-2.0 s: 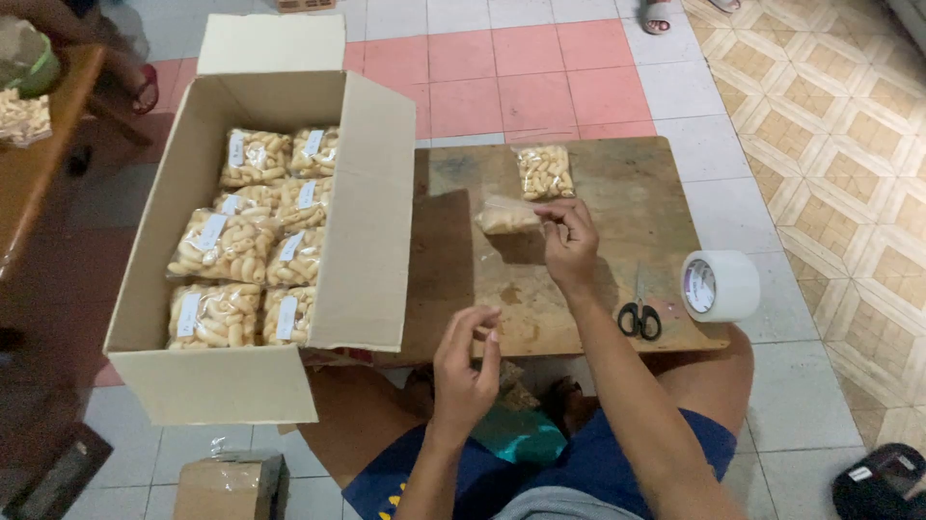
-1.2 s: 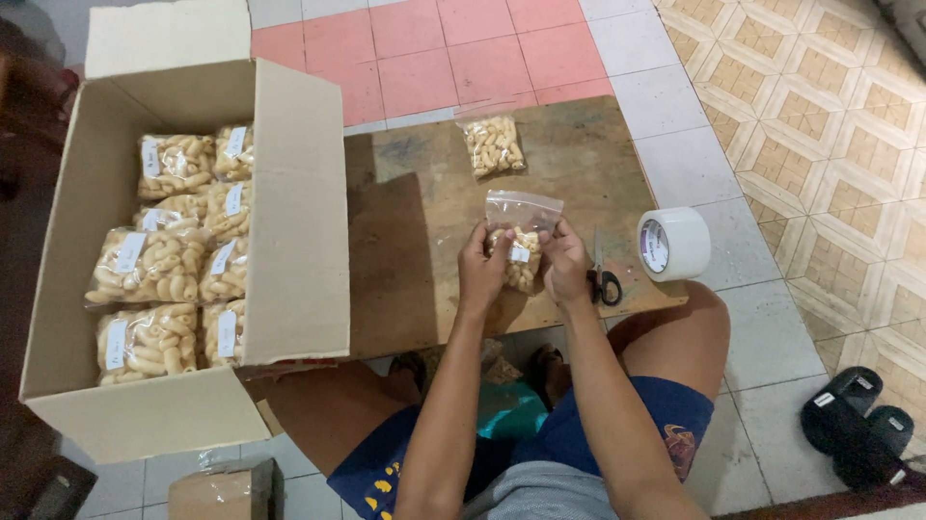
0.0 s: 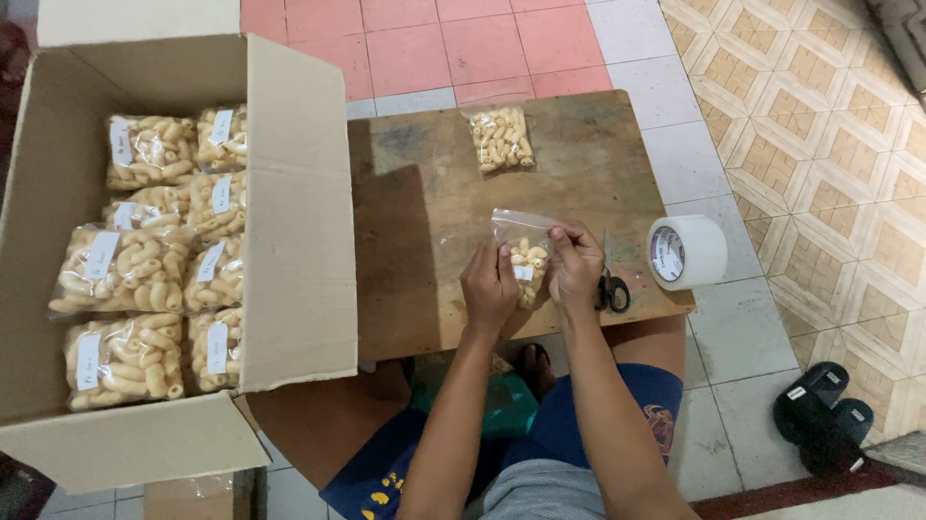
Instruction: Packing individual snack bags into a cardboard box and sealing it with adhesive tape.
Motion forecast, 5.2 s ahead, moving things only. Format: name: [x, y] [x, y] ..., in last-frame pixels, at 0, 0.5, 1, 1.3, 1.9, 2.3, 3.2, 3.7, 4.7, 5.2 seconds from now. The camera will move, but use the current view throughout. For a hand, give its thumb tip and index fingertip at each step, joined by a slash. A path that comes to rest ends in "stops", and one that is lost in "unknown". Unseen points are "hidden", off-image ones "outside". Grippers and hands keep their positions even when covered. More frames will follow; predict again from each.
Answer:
left hand: [503, 245]/[509, 240] [503, 247]/[509, 252] [503, 250]/[507, 256] [502, 249]/[507, 257] [496, 249]/[504, 256] [500, 249]/[507, 254] [501, 247]/[501, 246] [501, 214]/[511, 209] [499, 218]/[499, 218] [506, 214]/[504, 215]
right hand: [554, 228]/[556, 231] [556, 230]/[564, 237] [558, 232]/[556, 229] [557, 232]/[558, 235] [532, 241]/[542, 224] [527, 242]/[539, 237] [564, 226]/[563, 225] stops

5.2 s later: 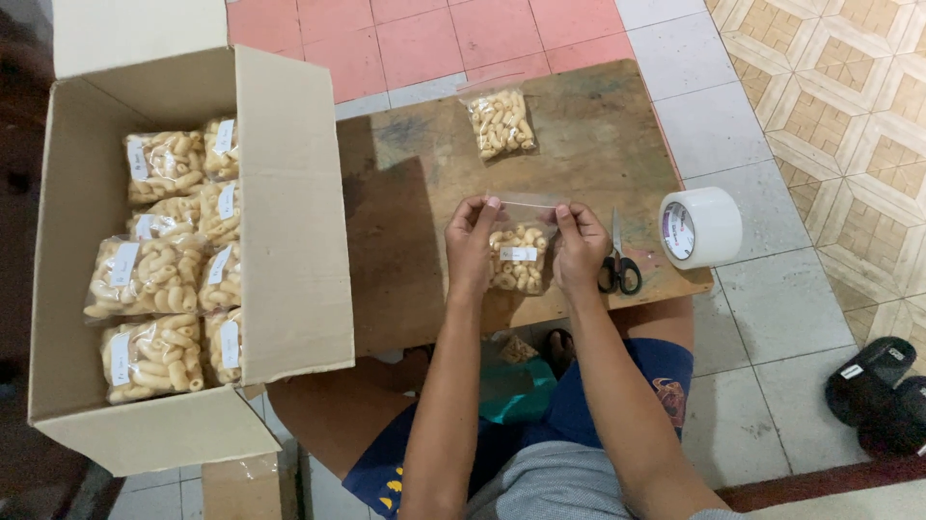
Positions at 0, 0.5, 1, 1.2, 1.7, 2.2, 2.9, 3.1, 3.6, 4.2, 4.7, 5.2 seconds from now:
left hand: [495, 200]/[495, 202] [511, 208]/[506, 206] [517, 210]/[513, 203] [518, 209]/[514, 202] [515, 213]/[512, 204] [483, 208]/[482, 204] [497, 222]/[499, 217] [497, 226]/[501, 221] [501, 231]/[504, 222] stops
right hand: [563, 206]/[557, 212] [566, 204]/[564, 203] [567, 206]/[565, 206] [571, 208]/[559, 203] [547, 208]/[546, 210] [551, 202]/[549, 210] [528, 214]/[537, 202] [523, 218]/[526, 214] [523, 221]/[526, 214] [547, 204]/[546, 211] [544, 207]/[552, 219] [540, 213]/[544, 212]

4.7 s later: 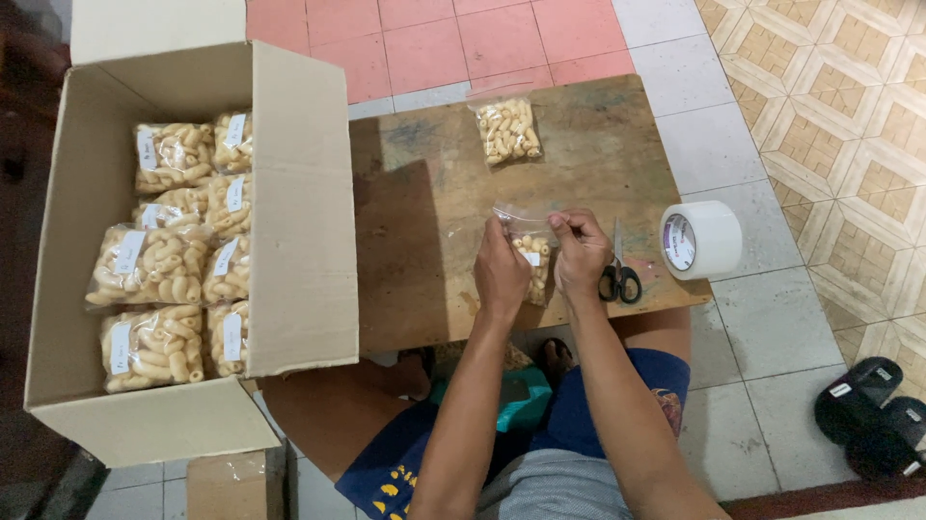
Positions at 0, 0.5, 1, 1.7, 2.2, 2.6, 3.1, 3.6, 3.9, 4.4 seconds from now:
left hand: [505, 236]/[509, 227] [506, 238]/[513, 229] [508, 239]/[514, 228] [498, 242]/[503, 231] [497, 237]/[503, 229] [487, 233]/[493, 229] [494, 226]/[498, 229] [488, 220]/[505, 221] [485, 224]/[501, 225] [506, 234]/[506, 227]
right hand: [551, 213]/[559, 225] [547, 219]/[551, 217] [527, 226]/[542, 214] [522, 227]/[531, 213] [526, 224]/[531, 217] [548, 216]/[552, 213] [555, 217]/[558, 215] [555, 219]/[560, 221] [557, 218]/[556, 217] [559, 211]/[559, 216]

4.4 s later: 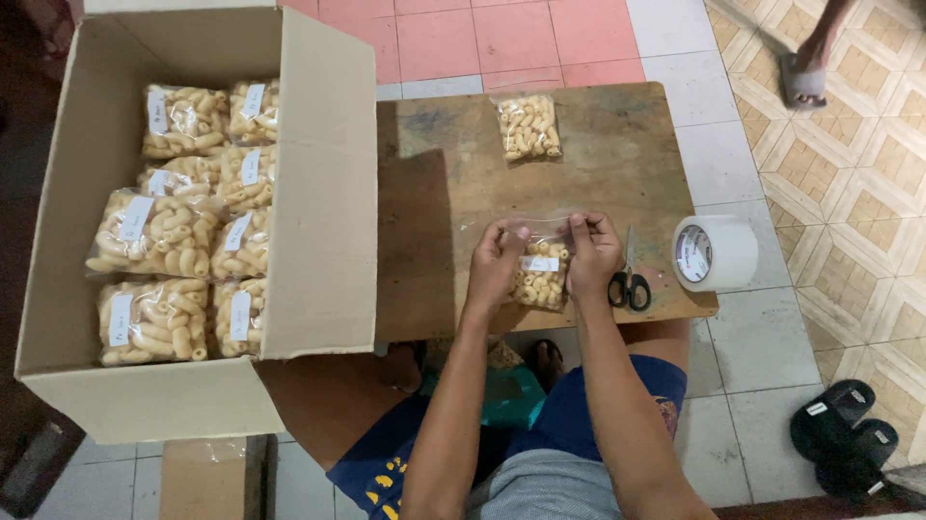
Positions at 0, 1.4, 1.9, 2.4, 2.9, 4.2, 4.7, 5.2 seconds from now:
clear snack bag with white label: [541, 266] [542, 262] [441, 164] [103, 139] [146, 161] [178, 166] stops
left hand: [526, 233]/[525, 226] [449, 220]/[425, 168] [337, 294]/[275, 210] [104, 267]/outside [191, 274]/[165, 243] [170, 267]/[134, 242] [110, 264]/[83, 243] [238, 287]/[229, 252]
right hand: [577, 214]/[576, 219] [504, 310]/[559, 246] [475, 194]/[481, 92] [99, 174]/[11, 80] [134, 181]/[127, 144] [461, 8]/outside [522, 150]/[542, 96] [528, 167]/[540, 140]

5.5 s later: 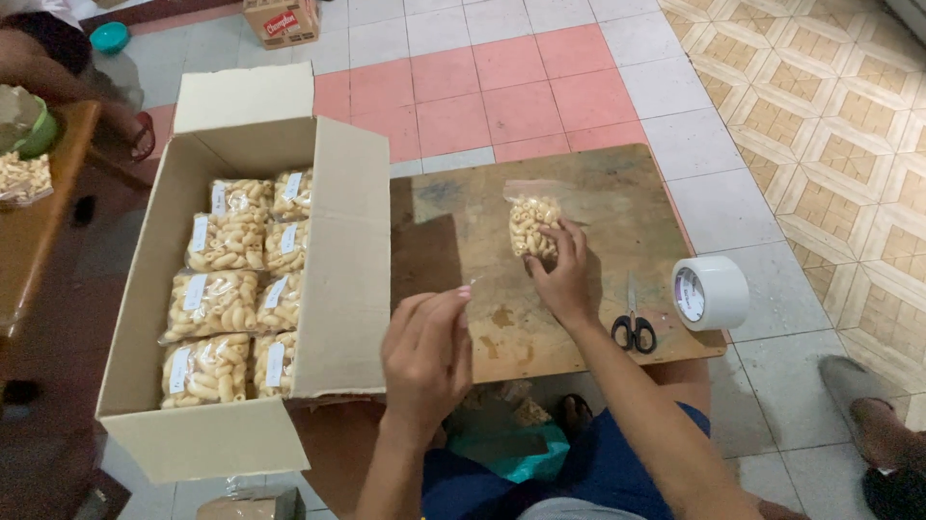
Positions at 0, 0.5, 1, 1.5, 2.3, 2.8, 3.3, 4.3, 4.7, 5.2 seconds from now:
clear zip bag of snacks: [534, 224] [541, 246] [527, 247] [527, 254] [555, 280] [553, 277] [548, 274] [537, 313] stops
left hand: [462, 315]/[468, 298] [530, 267]/[509, 250] [513, 274]/[509, 257] [505, 279]/[506, 257] [529, 285]/[537, 278] [527, 284]/[536, 274] [523, 281]/[532, 274] [525, 282]/[527, 274] [505, 272]/[519, 271] [507, 274]/[516, 270]
right hand: [529, 257]/[541, 232] [537, 283]/[551, 259] [528, 285]/[540, 261] [538, 276]/[567, 248] [591, 264]/[581, 263] [589, 265]/[578, 263] [585, 264]/[576, 258] [553, 267]/[549, 276] [566, 264]/[558, 269] [567, 265]/[561, 272]

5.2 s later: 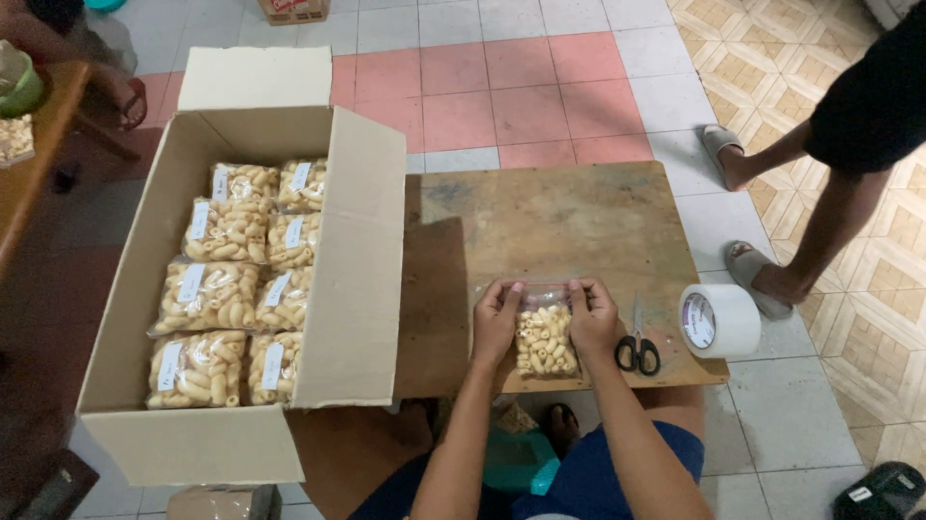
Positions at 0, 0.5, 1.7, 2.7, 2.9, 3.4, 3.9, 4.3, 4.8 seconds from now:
left hand: [517, 286]/[525, 283] [510, 283]/[526, 286] [510, 285]/[526, 292] [528, 292]/[528, 285] [534, 296]/[527, 291] [526, 293]/[532, 288] [522, 290]/[536, 284] [533, 296]/[527, 279] [513, 285]/[515, 278]
right hand: [577, 281]/[570, 288] [568, 281]/[566, 287] [568, 287]/[586, 268] [568, 287]/[587, 281] [565, 285]/[582, 276] [558, 280]/[555, 280] [556, 283]/[564, 288] [564, 280]/[571, 286] [570, 278]/[571, 282]

